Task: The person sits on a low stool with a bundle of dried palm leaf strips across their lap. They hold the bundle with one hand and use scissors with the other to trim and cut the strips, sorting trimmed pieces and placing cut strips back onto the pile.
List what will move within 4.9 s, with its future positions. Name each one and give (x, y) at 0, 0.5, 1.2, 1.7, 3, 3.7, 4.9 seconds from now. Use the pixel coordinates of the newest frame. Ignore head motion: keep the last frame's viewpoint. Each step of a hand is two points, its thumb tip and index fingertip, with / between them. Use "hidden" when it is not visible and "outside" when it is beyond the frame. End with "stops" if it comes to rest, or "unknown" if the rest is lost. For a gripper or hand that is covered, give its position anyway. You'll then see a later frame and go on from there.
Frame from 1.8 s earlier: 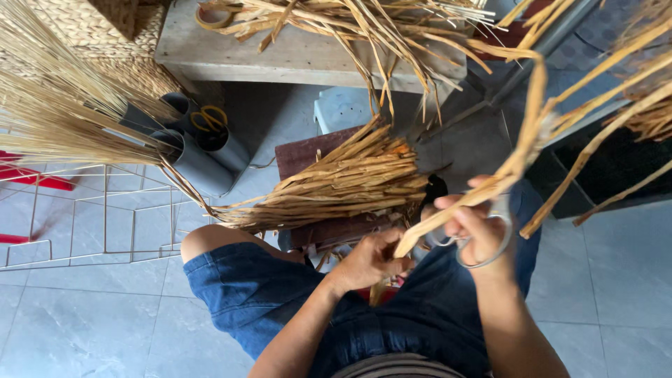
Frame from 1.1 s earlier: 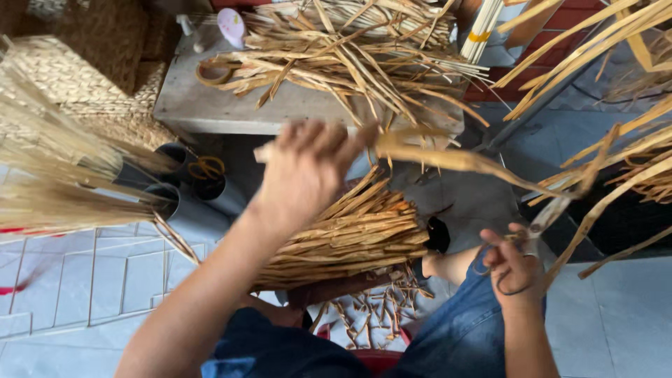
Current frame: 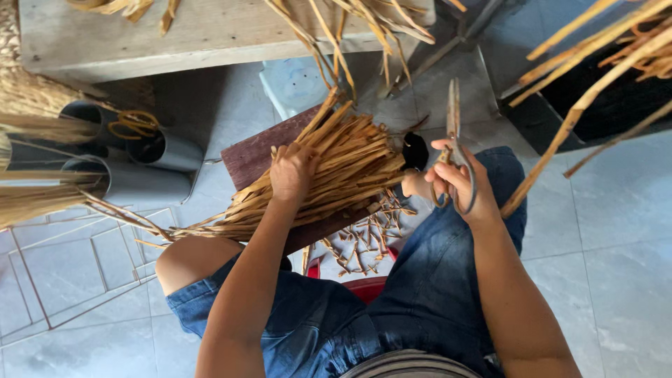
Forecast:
metal scissors: (454, 152) (442, 169) (400, 191) (383, 189) (417, 176) (401, 180) (395, 182)
small bunch of dried palm leaf strips: (299, 149) (332, 143) (343, 171) (351, 170) (286, 130) (295, 129) (347, 157)
left hand: (320, 154)/(315, 150) (323, 155)/(332, 150) (365, 180)/(355, 153) (365, 174)/(368, 167) (302, 130)/(303, 126) (313, 125)/(309, 121) (356, 163)/(359, 154)
right hand: (440, 166)/(437, 145) (427, 185)/(430, 159) (388, 212)/(394, 179) (369, 219)/(386, 176) (398, 188)/(402, 174) (383, 195)/(391, 171) (375, 199)/(391, 165)

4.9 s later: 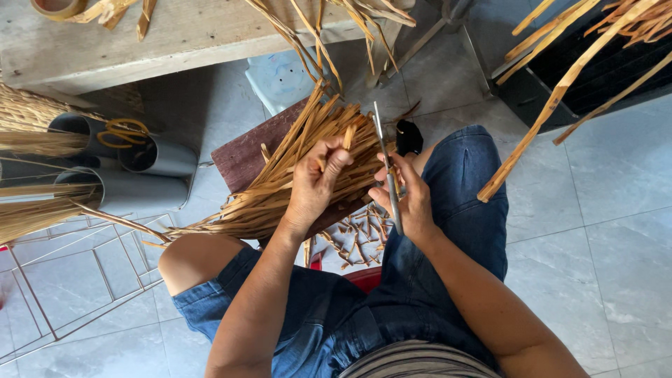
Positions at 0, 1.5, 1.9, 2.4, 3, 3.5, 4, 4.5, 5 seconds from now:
metal scissors: (388, 170) (405, 164) (407, 160) (393, 166) (384, 171) (386, 170) (402, 162) (403, 162) (384, 167)
small bunch of dried palm leaf strips: (338, 149) (290, 135) (319, 142) (324, 145) (348, 161) (355, 165) (273, 120) (316, 123) (339, 144)
left hand: (347, 154)/(350, 145) (318, 134)/(319, 128) (337, 147)/(327, 144) (334, 150)/(339, 145) (363, 168)/(367, 162) (373, 175)/(376, 168) (296, 120)/(291, 124) (326, 131)/(322, 128) (349, 155)/(347, 140)
right hand: (369, 189)/(383, 154) (382, 183)/(390, 160) (387, 177)/(391, 160) (374, 183)/(383, 154) (365, 190)/(380, 154) (369, 186)/(380, 162) (383, 176)/(387, 160) (382, 175)/(386, 161) (366, 184)/(377, 157)

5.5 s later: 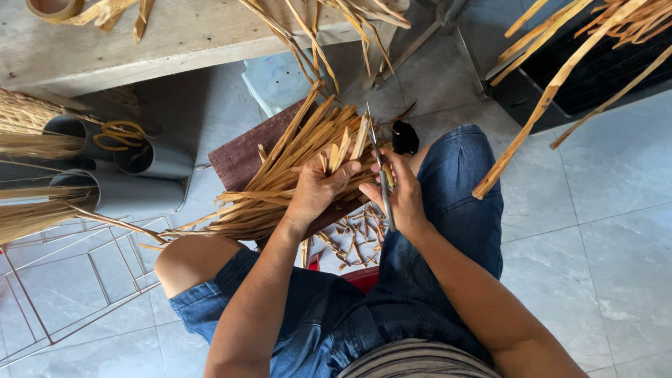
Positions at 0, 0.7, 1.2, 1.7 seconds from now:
metal scissors: (380, 168) (380, 170) (394, 163) (390, 167)
small bunch of dried palm leaf strips: (342, 152) (353, 159) (266, 113) (299, 124)
left hand: (356, 164)/(353, 161) (365, 171)/(366, 175) (289, 119)/(294, 122) (296, 134)/(286, 131)
right hand: (360, 186)/(377, 152) (362, 183)/(377, 156) (375, 176)/(380, 161) (373, 178)/(376, 165)

